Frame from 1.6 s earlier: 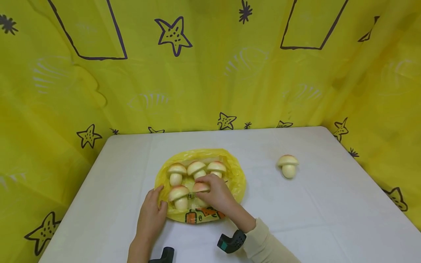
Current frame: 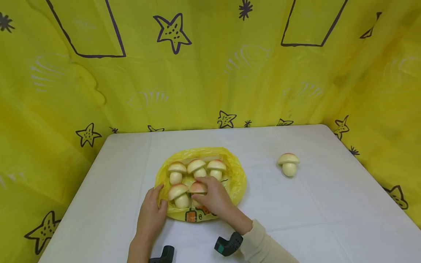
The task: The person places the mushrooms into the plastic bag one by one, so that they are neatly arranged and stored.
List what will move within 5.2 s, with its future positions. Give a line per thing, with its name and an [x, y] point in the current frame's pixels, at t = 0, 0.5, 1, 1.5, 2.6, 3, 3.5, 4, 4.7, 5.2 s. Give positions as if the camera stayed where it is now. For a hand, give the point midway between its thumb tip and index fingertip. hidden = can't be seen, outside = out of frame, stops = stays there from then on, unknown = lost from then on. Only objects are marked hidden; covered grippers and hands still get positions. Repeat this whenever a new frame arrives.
right hand: [197, 188] [213, 180] [223, 173] [231, 168] [256, 161] [264, 160] [275, 157] [285, 156] [291, 157] [294, 158]

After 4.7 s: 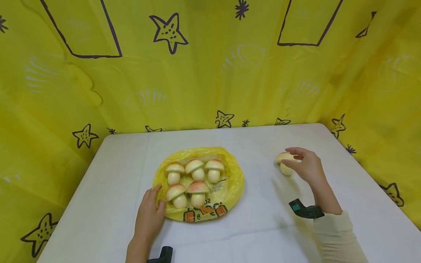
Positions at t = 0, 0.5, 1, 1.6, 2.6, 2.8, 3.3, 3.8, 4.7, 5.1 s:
cream toy mushroom with pale cap: [285, 163] [285, 163] [286, 163] [284, 163] [282, 163] [281, 164] [281, 165] [278, 165] [274, 169] [269, 171]
right hand: [289, 156] [292, 157] [290, 157] [285, 156] [282, 157] [281, 158] [279, 158] [276, 159] [271, 163] [266, 165]

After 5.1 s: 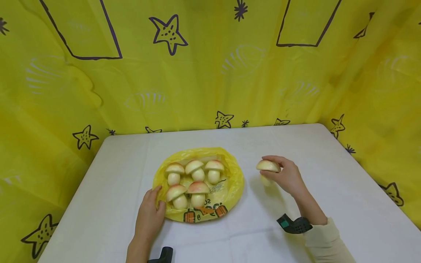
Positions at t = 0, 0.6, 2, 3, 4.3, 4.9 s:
cream toy mushroom with pale cap: [268, 171] [257, 169] [231, 176] [221, 183] [216, 191] [215, 192]
right hand: [266, 165] [256, 164] [227, 169] [218, 177] [212, 186] [213, 188]

